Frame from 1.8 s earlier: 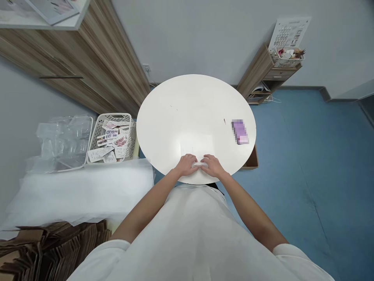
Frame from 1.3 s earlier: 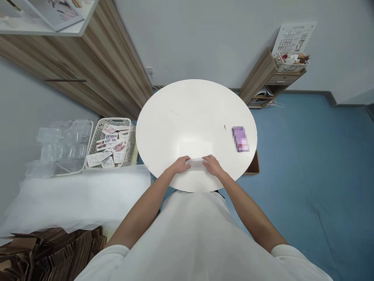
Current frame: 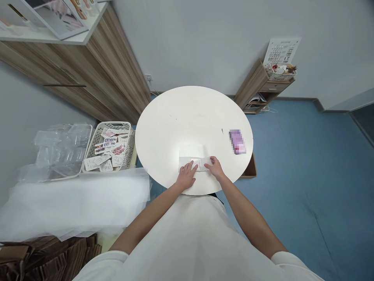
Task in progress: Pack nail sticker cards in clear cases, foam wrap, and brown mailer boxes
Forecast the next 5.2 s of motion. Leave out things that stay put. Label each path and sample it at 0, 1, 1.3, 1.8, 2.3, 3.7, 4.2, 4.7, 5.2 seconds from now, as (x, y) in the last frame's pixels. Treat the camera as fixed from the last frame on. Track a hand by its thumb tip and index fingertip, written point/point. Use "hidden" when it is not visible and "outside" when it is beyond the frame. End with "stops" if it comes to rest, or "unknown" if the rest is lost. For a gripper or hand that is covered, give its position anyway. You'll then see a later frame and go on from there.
white foam-wrapped clear case: (196, 161) (189, 162) (184, 166) (190, 162) (190, 165) (192, 159) (191, 158) (185, 157) (150, 145)
left hand: (194, 179)/(198, 167) (183, 172)/(176, 166) (181, 172)/(174, 168) (189, 172)/(190, 170) (186, 173)/(188, 169) (187, 167)/(187, 164) (186, 162)/(184, 161) (180, 161)/(179, 158) (145, 151)/(145, 149)
right hand: (206, 164)/(209, 159) (198, 169)/(195, 163) (194, 174)/(191, 167) (193, 173)/(190, 169) (194, 169)/(194, 166) (193, 164)/(193, 162) (198, 156)/(200, 150) (190, 162)/(191, 154) (155, 152)/(156, 144)

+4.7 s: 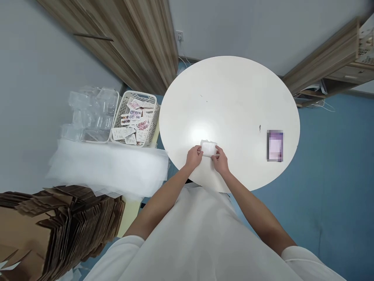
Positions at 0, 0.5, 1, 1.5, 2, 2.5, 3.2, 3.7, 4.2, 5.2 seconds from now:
white foam-wrapped clear case: (208, 148) (174, 127) stops
brown cardboard mailer box: (20, 242) (20, 242) (20, 242) (20, 242) (20, 242) (20, 242) (20, 237) (1, 249) outside (94, 199)
left hand: (202, 152)/(201, 148) (168, 133)/(168, 129) (169, 134)/(168, 128) (171, 144)/(165, 136) (173, 183)/(171, 174) (58, 258)/(55, 244) (43, 265)/(55, 257) (29, 277)/(45, 262) outside (69, 277)/(43, 270)
right hand: (213, 156)/(215, 147) (178, 137)/(180, 128) (177, 138)/(181, 128) (185, 149)/(190, 138) (181, 173)/(181, 167) (100, 209)/(98, 199) (34, 218)/(32, 211) (32, 258)/(38, 249) outside (140, 206)/(142, 181)

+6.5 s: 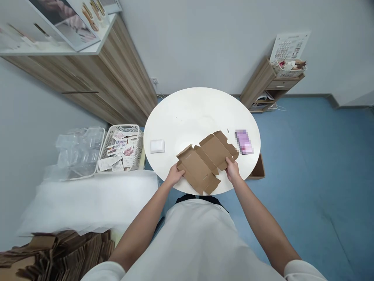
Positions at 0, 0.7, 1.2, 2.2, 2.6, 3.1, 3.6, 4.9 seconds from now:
brown cardboard mailer box: (206, 160) (205, 155) (205, 154) (196, 156) (197, 156) (195, 159) (194, 158) (198, 158)
left hand: (185, 171)/(185, 165) (192, 171)/(177, 159) (197, 174)/(198, 152) (180, 174)/(176, 161) (187, 169)/(184, 161) (182, 168)/(182, 164) (189, 182)/(186, 157) (192, 180)/(183, 166)
right hand: (226, 158)/(226, 155) (223, 151)/(223, 150) (215, 148)/(216, 146) (206, 175)/(205, 156) (204, 177)/(203, 158) (204, 182)/(199, 162) (203, 181)/(199, 161) (213, 169)/(213, 167)

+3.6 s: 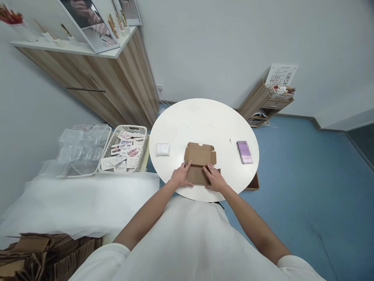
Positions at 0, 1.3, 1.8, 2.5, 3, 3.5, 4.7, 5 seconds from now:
white foam-wrapped clear case: (162, 149) (162, 149) (162, 149) (162, 149) (162, 149) (165, 153) (224, 168) (230, 169)
brown cardboard mailer box: (199, 164) (203, 165) (210, 160) stops
left hand: (193, 188)/(191, 163) (196, 185)/(187, 171) (205, 179)/(197, 170) (190, 174)/(184, 169) (158, 153)/(152, 150) (163, 160)/(161, 154) (210, 173)/(209, 167) (198, 154)/(194, 155)
right hand: (206, 188)/(203, 168) (216, 177)/(216, 174) (224, 172)/(222, 169) (218, 171)/(220, 162) (171, 155)/(172, 149) (172, 161)/(171, 155) (218, 172)/(215, 166) (229, 153)/(225, 151)

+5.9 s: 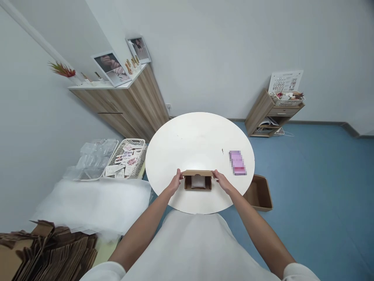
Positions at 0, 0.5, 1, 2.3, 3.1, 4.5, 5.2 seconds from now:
brown cardboard mailer box: (198, 180) (198, 182) (198, 184) (199, 177) (198, 180) (223, 203) (257, 193)
left hand: (179, 170)/(186, 173) (186, 184)/(185, 181) (187, 189)/(184, 182) (184, 178)/(185, 171) (184, 183)/(184, 176) (219, 185)/(220, 187) (269, 197)/(263, 190)
right hand: (216, 171)/(209, 172) (212, 185)/(212, 179) (210, 189)/(212, 183) (211, 176)/(209, 171) (210, 183)/(210, 175) (246, 194)/(245, 192) (291, 206)/(290, 201)

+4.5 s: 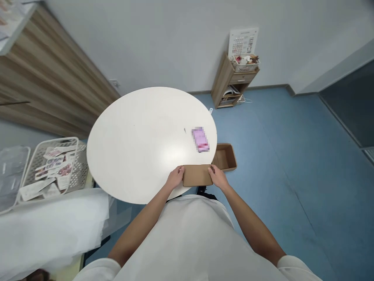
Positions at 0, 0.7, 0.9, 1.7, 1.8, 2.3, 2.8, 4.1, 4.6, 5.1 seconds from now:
brown cardboard mailer box: (198, 175) (226, 159) stops
dark-patterned nail sticker card: hidden hidden hidden hidden hidden hidden (37, 186) (112, 173) (135, 173) (133, 170)
left hand: (183, 167)/(185, 168) (229, 165)/(225, 160) (206, 164)/(202, 160) (115, 205)/(116, 200) (109, 208)/(110, 203) (40, 215)/(36, 212) (42, 195)/(37, 187) (100, 181)/(111, 176) (118, 170)/(126, 165) (123, 172)/(128, 170)
right hand: (209, 169)/(209, 166) (245, 167)/(245, 163) (227, 163)/(224, 160) (130, 189)/(131, 186) (127, 187)/(127, 184) (75, 189)/(72, 184) (41, 190)/(49, 181) (117, 166)/(121, 163) (137, 169)/(140, 168) (137, 175)/(142, 172)

